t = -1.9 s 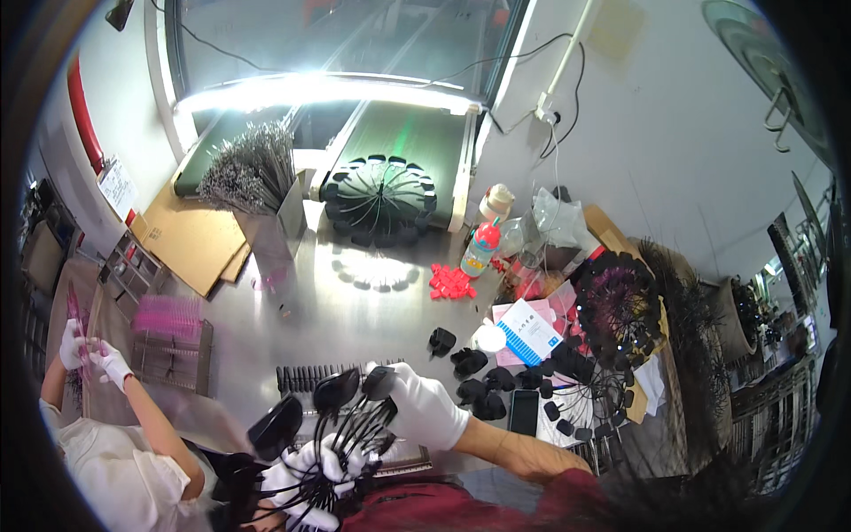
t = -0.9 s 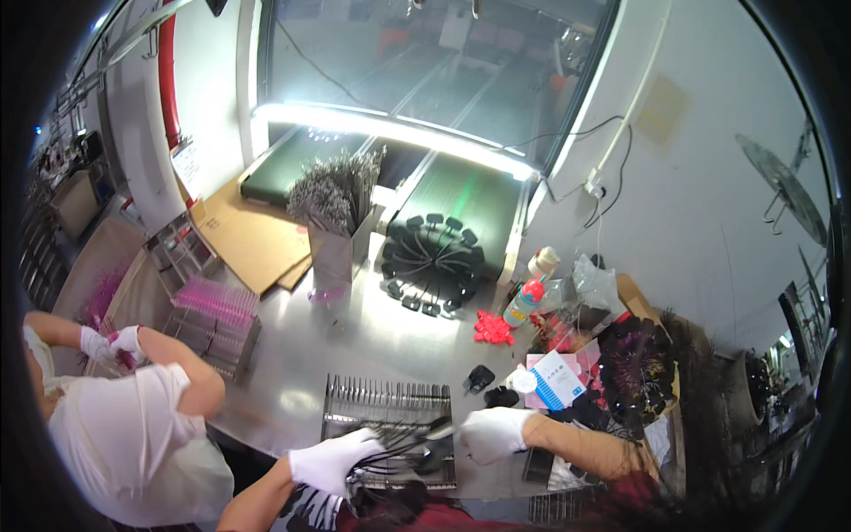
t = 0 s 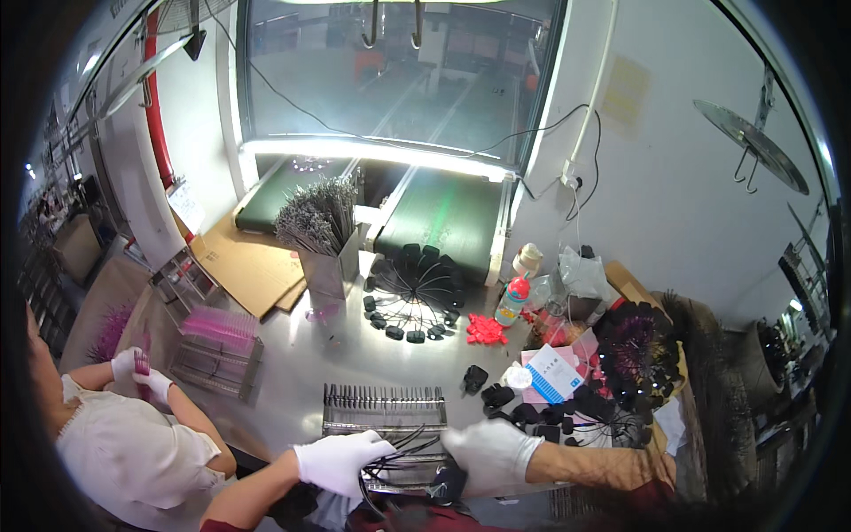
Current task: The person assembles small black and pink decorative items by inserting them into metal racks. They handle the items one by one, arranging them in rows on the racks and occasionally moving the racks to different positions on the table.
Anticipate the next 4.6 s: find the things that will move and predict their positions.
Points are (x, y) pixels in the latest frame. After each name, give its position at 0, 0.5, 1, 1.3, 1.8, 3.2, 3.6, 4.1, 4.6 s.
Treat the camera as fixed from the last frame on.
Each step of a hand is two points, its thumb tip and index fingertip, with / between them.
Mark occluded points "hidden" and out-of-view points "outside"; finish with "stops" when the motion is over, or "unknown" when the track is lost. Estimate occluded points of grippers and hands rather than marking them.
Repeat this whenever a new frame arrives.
black lens sprue wheel: (372, 472) (370, 461) (382, 406) (380, 406) (372, 416) (354, 451) (292, 444) (324, 446) (364, 325)
stack of black lenses: hidden hidden hidden hidden hidden hidden (365, 453) (374, 460) (465, 493)
left hand: (365, 483)/(387, 449) (379, 482)/(392, 451) (416, 442)/(422, 436) (404, 429)/(408, 406) (380, 429)/(372, 402) (356, 453)/(334, 425) (318, 454)/(288, 419) (335, 461)/(321, 420) (361, 316)/(329, 288)
right hand: (465, 465)/(469, 441) (433, 438)/(431, 420) (418, 502)/(401, 504) (419, 486)/(389, 489) (398, 487)/(376, 484) (369, 480)/(363, 463) (357, 467)/(356, 445) (377, 461)/(374, 445) (465, 499)/(470, 476)

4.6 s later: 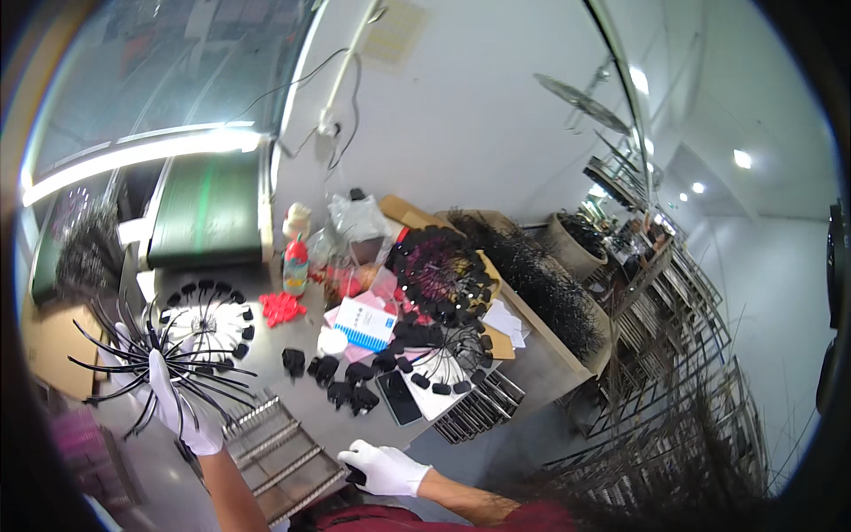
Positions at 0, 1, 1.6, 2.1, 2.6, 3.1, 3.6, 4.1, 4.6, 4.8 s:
stack of black lenses: (355, 473) (259, 504) (202, 524) (181, 479) (190, 486) (241, 452) (251, 463) (255, 428) (271, 423) (275, 422)
left hand: (151, 360)/(113, 343) (298, 503)/(275, 472) (263, 510)/(238, 487) (243, 530)/(240, 523) outside outside/(242, 530) (288, 462)/(259, 444) (241, 497)/(213, 466) (278, 468)/(265, 441) (280, 457)/(273, 430)
right hand: (359, 479)/(346, 457) (289, 524)/(248, 475) (264, 529)/(226, 514) (221, 467)/(206, 458) (230, 483)/(199, 455) (275, 464)/(248, 431) (294, 491)/(266, 466) (267, 444)/(257, 436) (306, 437)/(286, 410) (308, 437)/(287, 408)

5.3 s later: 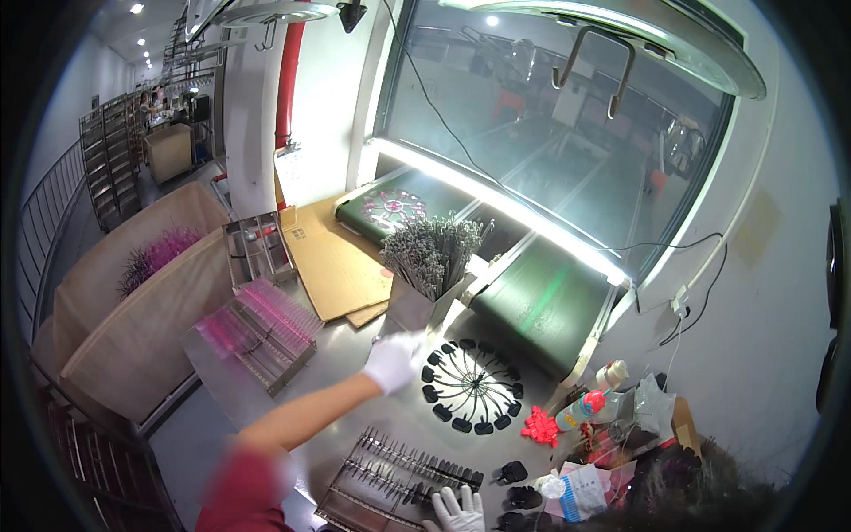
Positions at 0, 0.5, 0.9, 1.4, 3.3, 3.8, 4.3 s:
slotted metal rack with black lenses: (396, 489) (403, 495) (409, 492) (422, 504) (403, 481) (386, 461) (386, 461)
thin metal wire clip: hidden (431, 227) (287, 348) (276, 417) (321, 436) (338, 425) (354, 440)
left hand: (426, 350)/(422, 344) (428, 243)/(423, 234) (273, 318)/(274, 323) (256, 390)/(257, 393) (312, 416)/(313, 416) (324, 406)/(325, 411) (347, 428)/(350, 436)
right hand: (442, 520)/(448, 493) outside outside outside outside (444, 477)/(449, 452) (443, 479)/(445, 455)

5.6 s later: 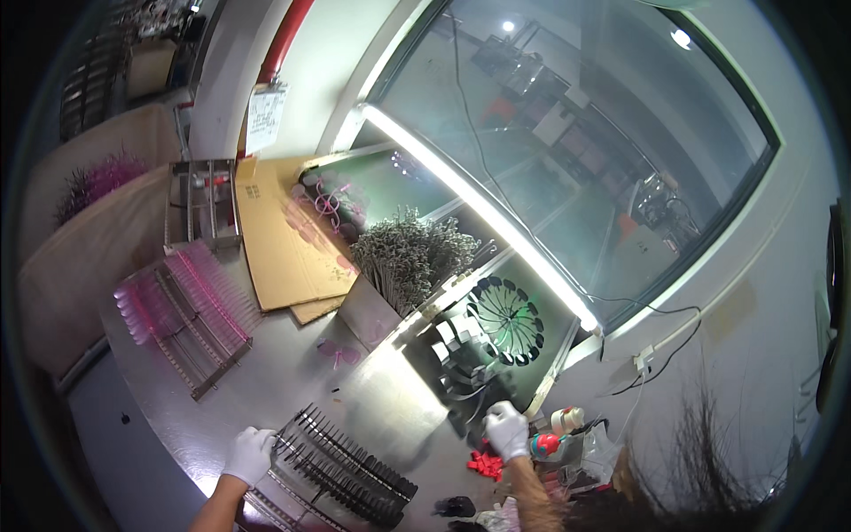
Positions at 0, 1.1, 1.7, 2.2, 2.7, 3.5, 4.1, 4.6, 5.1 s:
black lens sprue wheel: (468, 376) (390, 489) (289, 528) outside outside outside outside (270, 461) (319, 475)
black lens sprue wheel: (505, 321) (373, 490) outside outside outside outside outside (294, 488) (342, 498)
left hand: (271, 440)/(273, 436) (381, 520)/(367, 454) outside/(311, 528) outside outside outside outside outside outside
right hand: (491, 414)/(491, 412) (400, 515)/(418, 485) (402, 522)/(449, 495) outside/(419, 519) (448, 505)/(445, 498) outside/(419, 517) outside outside outside

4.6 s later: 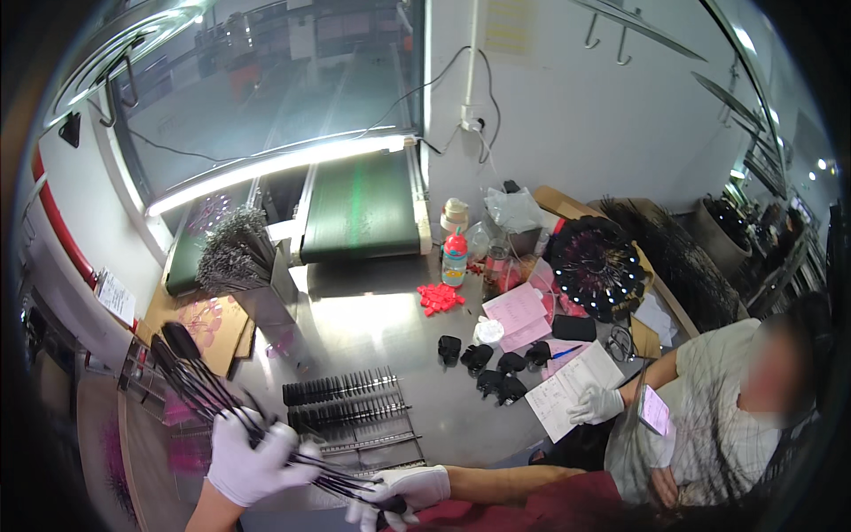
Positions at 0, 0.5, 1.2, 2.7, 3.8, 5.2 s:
black lens sprue wheel: (259, 432) (297, 416) (314, 429) (269, 434) (269, 461) (114, 489)
black lens sprue wheel: (262, 430) (301, 414) (318, 428) (272, 434) (272, 461) hidden
stack of black lenses: (394, 504) (392, 502) hidden (364, 479) (377, 454) (379, 477)
left hand: (300, 455)/(293, 448) (337, 437)/(335, 431) (335, 439)/(327, 413) (285, 441)/(252, 401) (269, 466)/(243, 424) (382, 478)/(352, 456)
right hand: (369, 507)/(370, 516) (375, 504)/(367, 502) (379, 497)/(355, 474) (363, 489)/(354, 477) (374, 463)/(364, 450) (382, 492)/(347, 478)

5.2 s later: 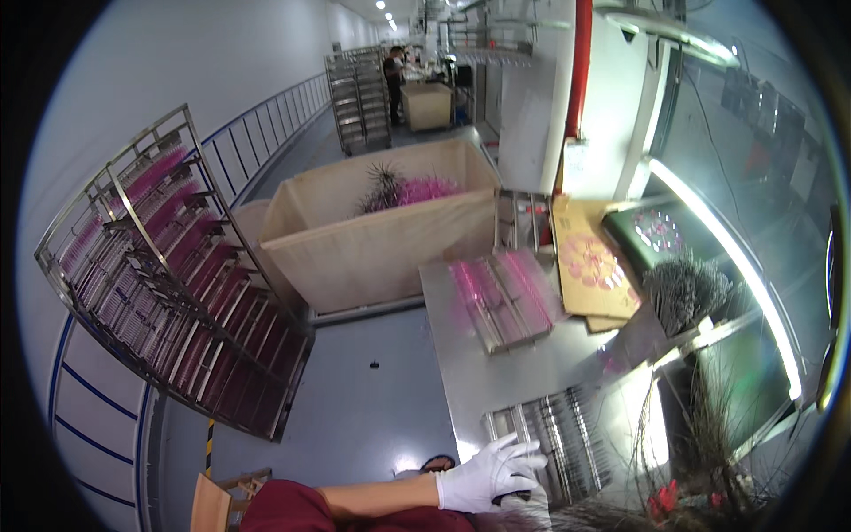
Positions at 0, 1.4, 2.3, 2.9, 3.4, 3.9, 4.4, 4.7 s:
stack of black lenses: (512, 497) (519, 421) (520, 438) (506, 461) (531, 441) (526, 443) (527, 462) (524, 467)
left hand: (510, 500)/(536, 474) (444, 376)/(449, 378) (478, 439)/(483, 434) (522, 456)/(527, 438) (497, 429)/(528, 425) (499, 433)/(534, 427) (509, 434)/(535, 430) (512, 434)/(528, 435)
right hand: (495, 501)/(505, 465) (510, 433)/(544, 413) (514, 435)/(541, 418) (492, 457)/(522, 440) (522, 444)/(534, 438) (517, 452)/(547, 436) (521, 458)/(536, 451) (521, 465)/(539, 458)

